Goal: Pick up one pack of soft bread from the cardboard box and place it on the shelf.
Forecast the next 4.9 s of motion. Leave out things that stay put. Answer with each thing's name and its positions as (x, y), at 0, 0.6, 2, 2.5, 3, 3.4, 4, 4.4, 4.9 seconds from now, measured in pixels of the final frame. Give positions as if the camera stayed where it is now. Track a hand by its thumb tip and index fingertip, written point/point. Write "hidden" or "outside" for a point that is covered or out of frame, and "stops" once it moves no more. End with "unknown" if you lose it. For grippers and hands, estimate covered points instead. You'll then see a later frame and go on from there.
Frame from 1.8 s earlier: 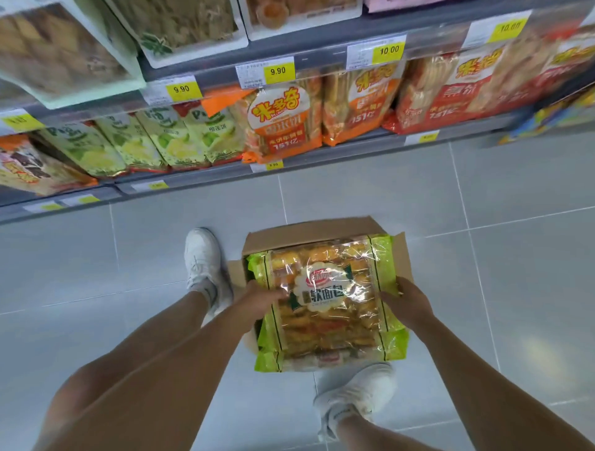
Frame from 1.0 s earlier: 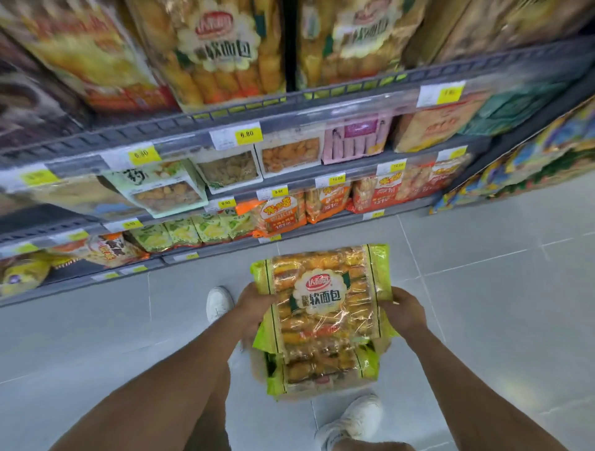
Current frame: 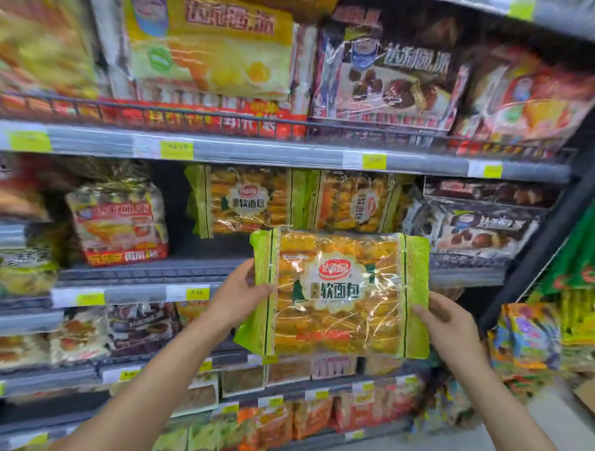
green-edged soft bread pack: (335, 294) (253, 214) (248, 210) stops
left hand: (278, 283)/(274, 264) (204, 207)/(193, 194) (209, 238)/(201, 233) (216, 245)/(201, 233) (262, 336)/(271, 322) outside outside outside outside
right hand: (412, 307)/(409, 294) (308, 218)/(317, 208) (280, 237)/(293, 224) (299, 240)/(313, 239) (334, 332)/(328, 320) outside outside outside outside

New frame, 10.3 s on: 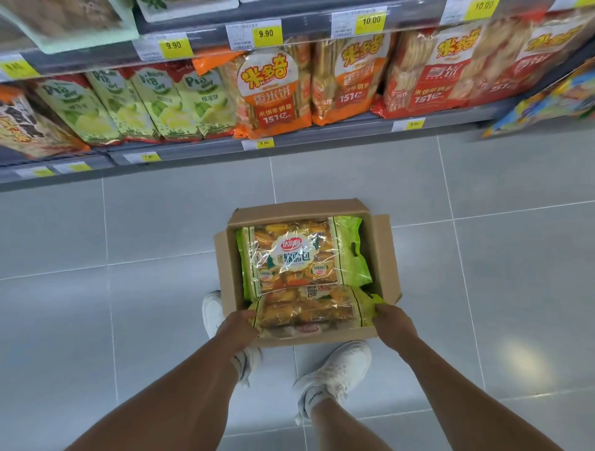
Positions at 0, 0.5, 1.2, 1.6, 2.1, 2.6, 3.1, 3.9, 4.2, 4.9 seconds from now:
left hand: (255, 334)/(258, 314) (227, 325)/(248, 303) unknown
right hand: (379, 318)/(370, 314) (395, 326)/(385, 319) unknown

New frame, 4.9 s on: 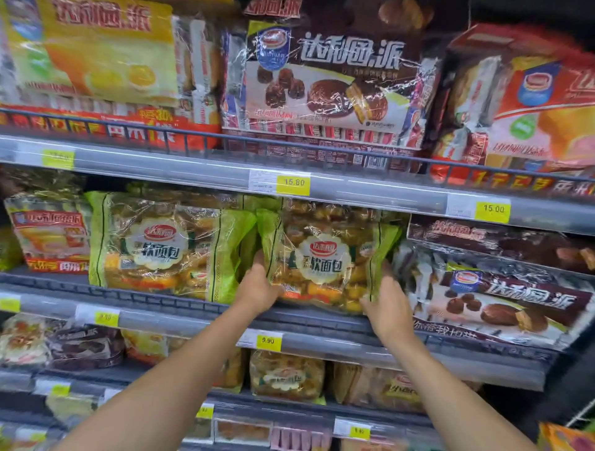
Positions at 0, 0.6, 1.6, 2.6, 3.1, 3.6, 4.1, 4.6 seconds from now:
green-edged soft bread pack: (324, 259) (327, 247) (294, 266) stops
left hand: (286, 287)/(261, 252) (281, 274)/(262, 250) (256, 338)/(240, 292) outside outside outside outside outside
right hand: (364, 300)/(381, 281) (359, 289)/(381, 257) (319, 340)/(352, 299) outside outside outside outside outside

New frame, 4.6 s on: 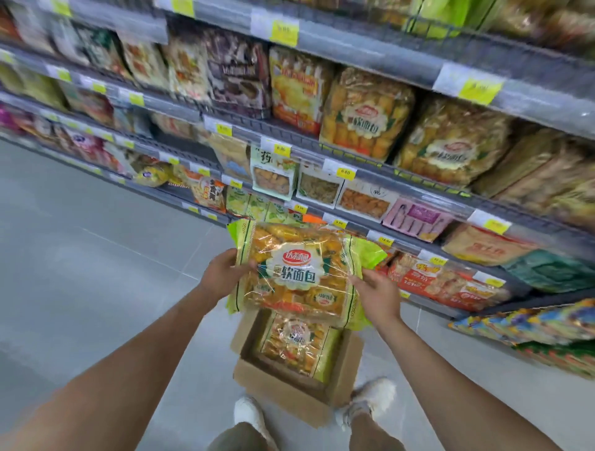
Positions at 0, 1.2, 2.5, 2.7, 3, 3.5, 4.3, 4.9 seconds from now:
green-edged soft bread pack: (299, 273) outside outside outside outside outside outside outside
left hand: (257, 263)/(254, 262) outside (548, 12)/outside (551, 7)/outside (547, 2)/outside (547, 12)/outside (375, 100)/(376, 87) (278, 289)/(281, 279)
right hand: (349, 276)/(360, 271) outside outside outside outside outside (496, 126)/(496, 102) (346, 322)/(344, 317)

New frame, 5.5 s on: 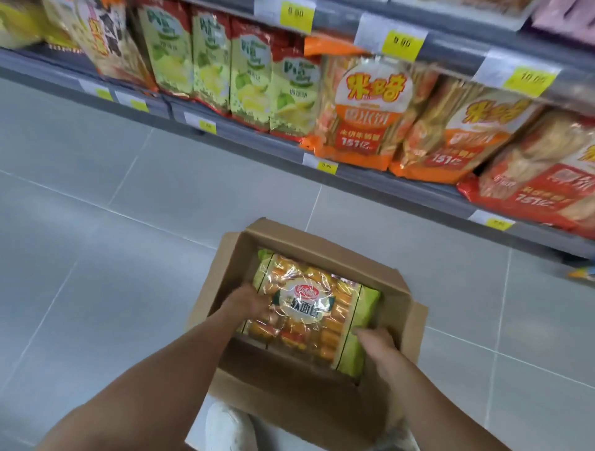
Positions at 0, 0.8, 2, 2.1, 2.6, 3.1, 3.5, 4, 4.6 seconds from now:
green-edged soft bread pack: (307, 310) (283, 382) hidden hidden hidden hidden hidden hidden hidden
left hand: (272, 301)/(258, 300) (255, 304)/(239, 312) unknown

